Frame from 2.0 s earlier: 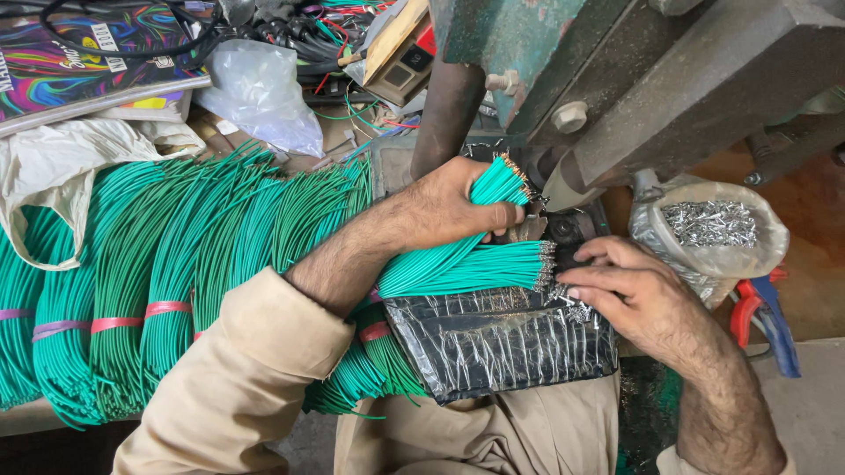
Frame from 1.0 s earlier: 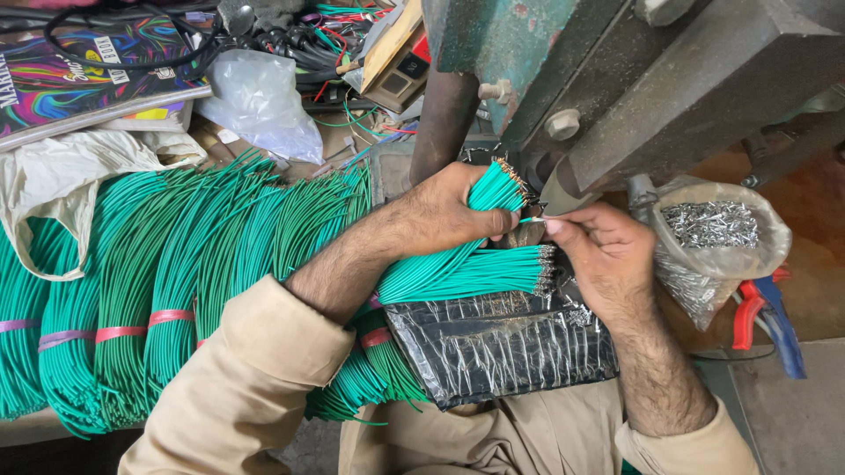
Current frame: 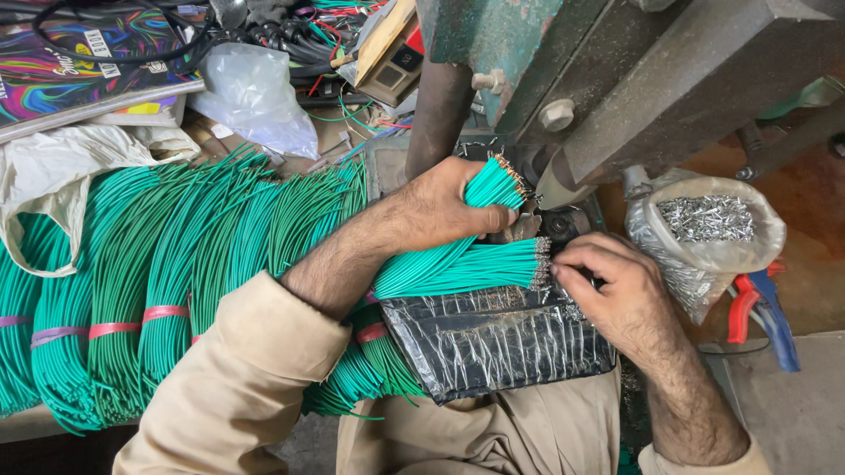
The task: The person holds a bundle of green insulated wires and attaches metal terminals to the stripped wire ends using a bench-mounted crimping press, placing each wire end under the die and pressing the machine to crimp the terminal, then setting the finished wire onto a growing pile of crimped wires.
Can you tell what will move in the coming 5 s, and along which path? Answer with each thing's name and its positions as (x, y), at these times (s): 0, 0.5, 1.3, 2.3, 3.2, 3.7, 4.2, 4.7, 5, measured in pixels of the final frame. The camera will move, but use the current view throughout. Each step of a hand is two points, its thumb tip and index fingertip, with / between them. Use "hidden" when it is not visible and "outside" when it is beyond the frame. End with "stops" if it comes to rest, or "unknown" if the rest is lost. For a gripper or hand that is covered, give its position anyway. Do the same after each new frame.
right hand: (564, 271)/(564, 260) (564, 221)/(563, 214) (574, 251)/(572, 236) (551, 217)/(548, 208) (557, 289)/(561, 273) (573, 226)/(568, 216) (545, 220)/(547, 215) (571, 269)/(561, 255) (572, 263)/(566, 250)

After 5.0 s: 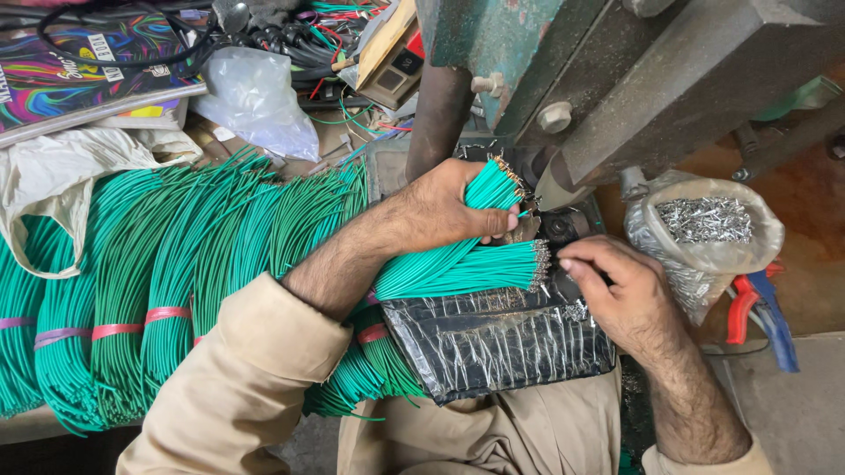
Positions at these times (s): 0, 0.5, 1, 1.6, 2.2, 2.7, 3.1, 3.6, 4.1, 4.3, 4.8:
small metal terminal: hidden hidden hidden (565, 274) (542, 215) (535, 217) (532, 215) (537, 228) hidden hidden hidden
right hand: (572, 265)/(566, 251) (556, 221)/(555, 214) (543, 221)/(542, 214) (578, 276)/(576, 267) (558, 223)/(555, 214) (550, 218)/(545, 207) (545, 221)/(541, 212) (553, 235)/(549, 222) (580, 248)/(574, 240) (574, 226)/(570, 217) (543, 221)/(541, 211)

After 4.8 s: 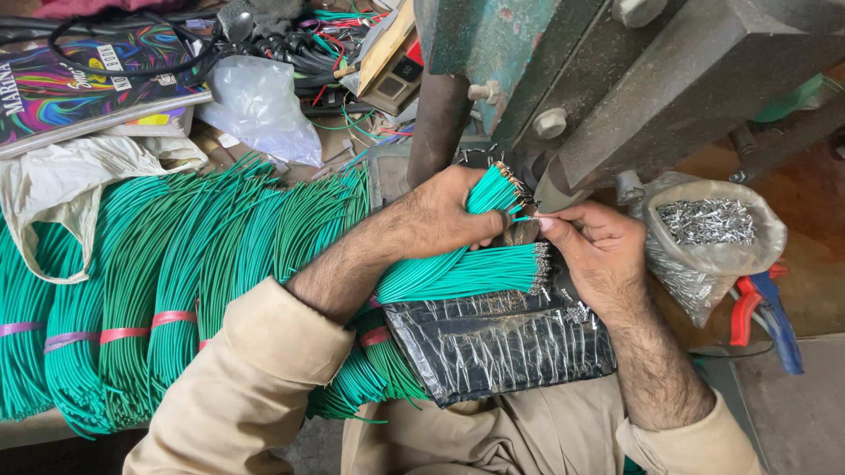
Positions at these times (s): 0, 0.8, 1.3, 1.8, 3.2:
small metal terminal: (532, 219) (543, 237) (543, 237) (543, 237) hidden
right hand: (544, 223)/(543, 214) (569, 252)/(564, 237) (579, 263)/(578, 256) (555, 223)/(553, 217) (581, 269)/(578, 260)

